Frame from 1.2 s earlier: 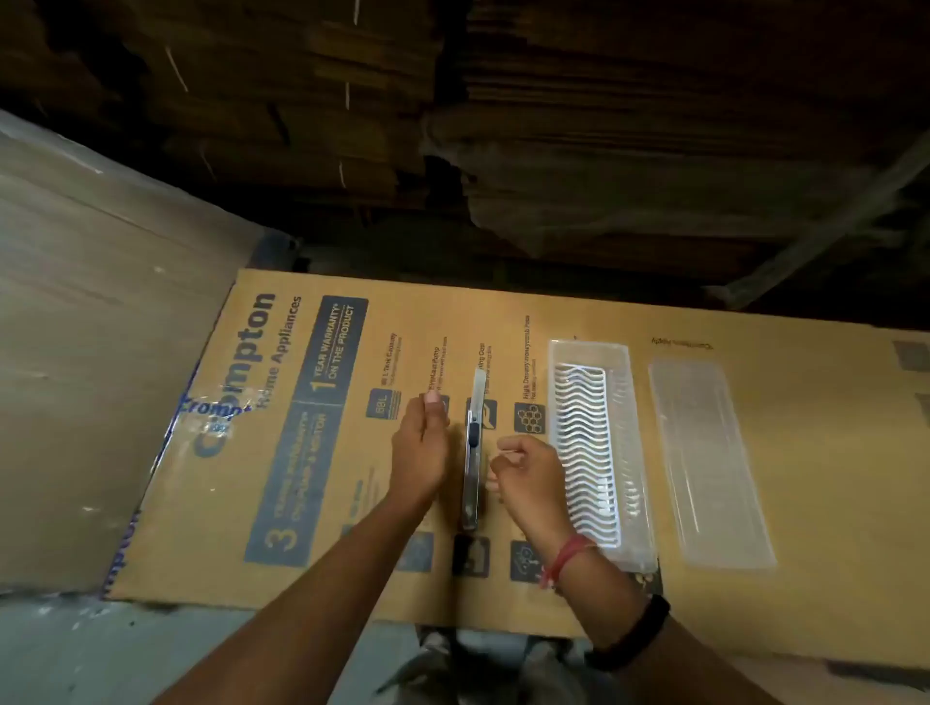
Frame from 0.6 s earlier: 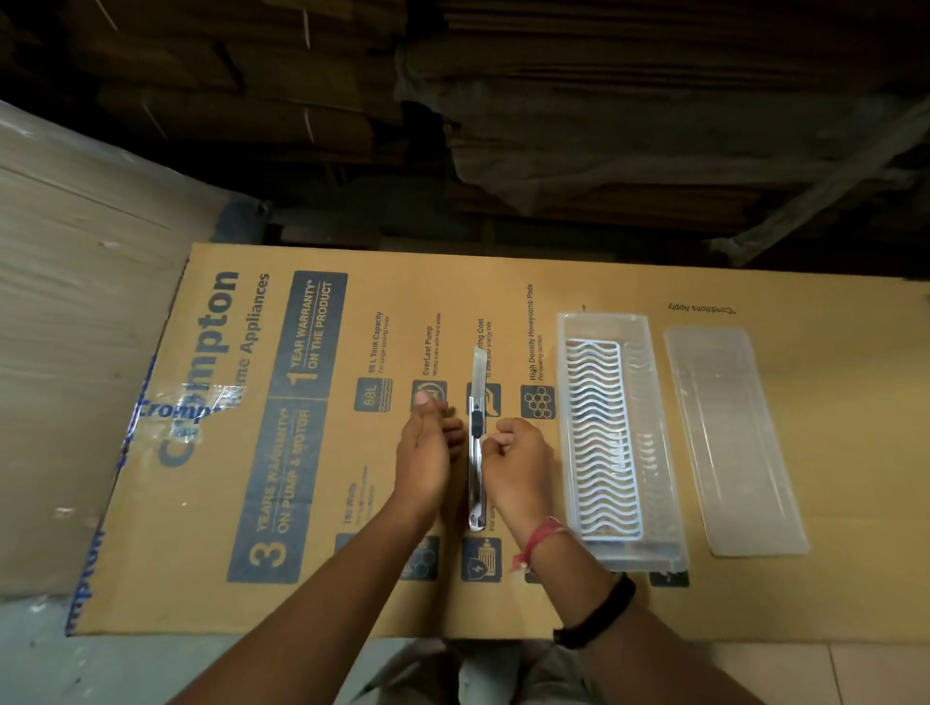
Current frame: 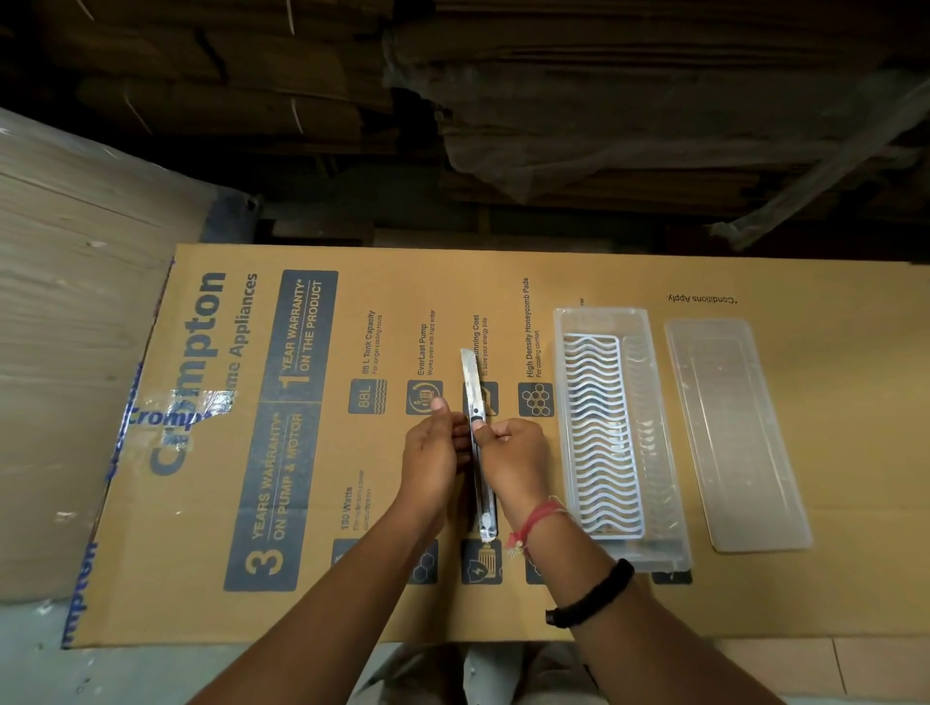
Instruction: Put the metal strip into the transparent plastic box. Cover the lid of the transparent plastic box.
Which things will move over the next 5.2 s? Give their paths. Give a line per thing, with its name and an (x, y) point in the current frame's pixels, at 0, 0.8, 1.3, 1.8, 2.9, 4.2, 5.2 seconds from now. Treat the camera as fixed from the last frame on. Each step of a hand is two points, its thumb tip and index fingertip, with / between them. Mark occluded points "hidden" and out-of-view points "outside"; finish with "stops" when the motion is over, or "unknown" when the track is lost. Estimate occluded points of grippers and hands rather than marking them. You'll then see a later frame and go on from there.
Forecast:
metal utility knife (metal strip): (478, 445) (502, 434) (545, 439) (590, 454) (601, 431) stops
transparent plastic lid: (737, 432) (737, 432) (737, 432) (737, 432) (737, 432) (759, 420) (617, 436)
left hand: (441, 396)/(482, 418) (482, 375)/(494, 391) (540, 406)/(553, 400) (597, 443)/(600, 424) (586, 414)/(589, 397) (566, 417)/(572, 449) (570, 433)/(572, 442)
right hand: (476, 419)/(472, 437) (501, 437)/(503, 422) (545, 472)/(555, 437) (596, 481)/(612, 458) (623, 454)/(613, 440) (717, 449)/(782, 399) (584, 471)/(643, 407)

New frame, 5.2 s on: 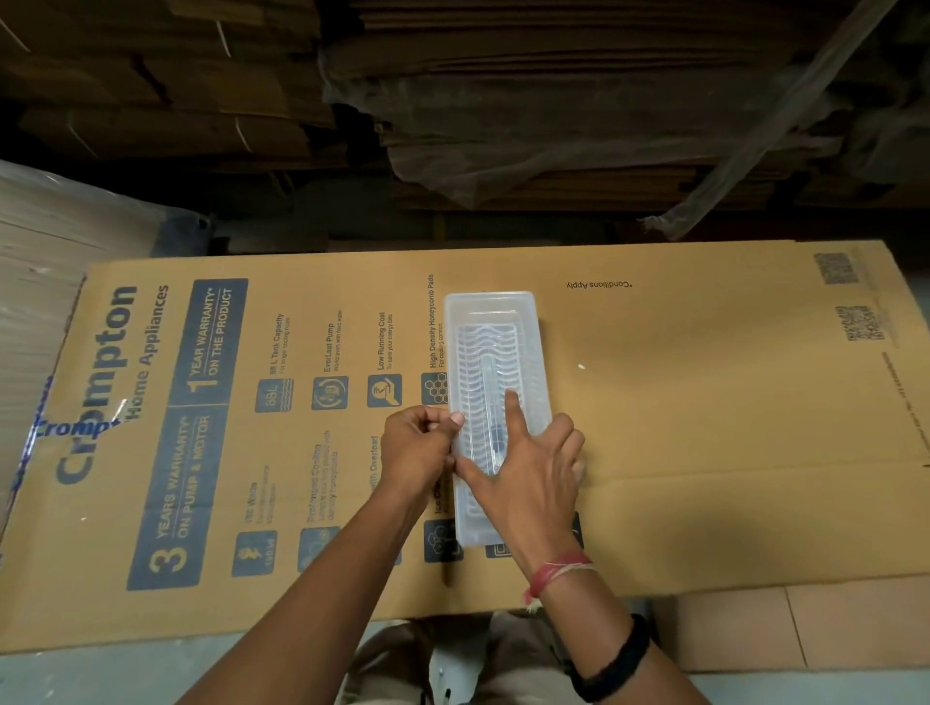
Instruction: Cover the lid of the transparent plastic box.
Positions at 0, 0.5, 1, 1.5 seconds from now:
left hand: (457, 414)/(458, 423) (457, 413)/(458, 431) (438, 362)/(438, 385) (453, 283)/(442, 309)
right hand: (459, 447)/(517, 385) (547, 507)/(552, 511) (565, 398)/(556, 421) (533, 292)/(533, 306)

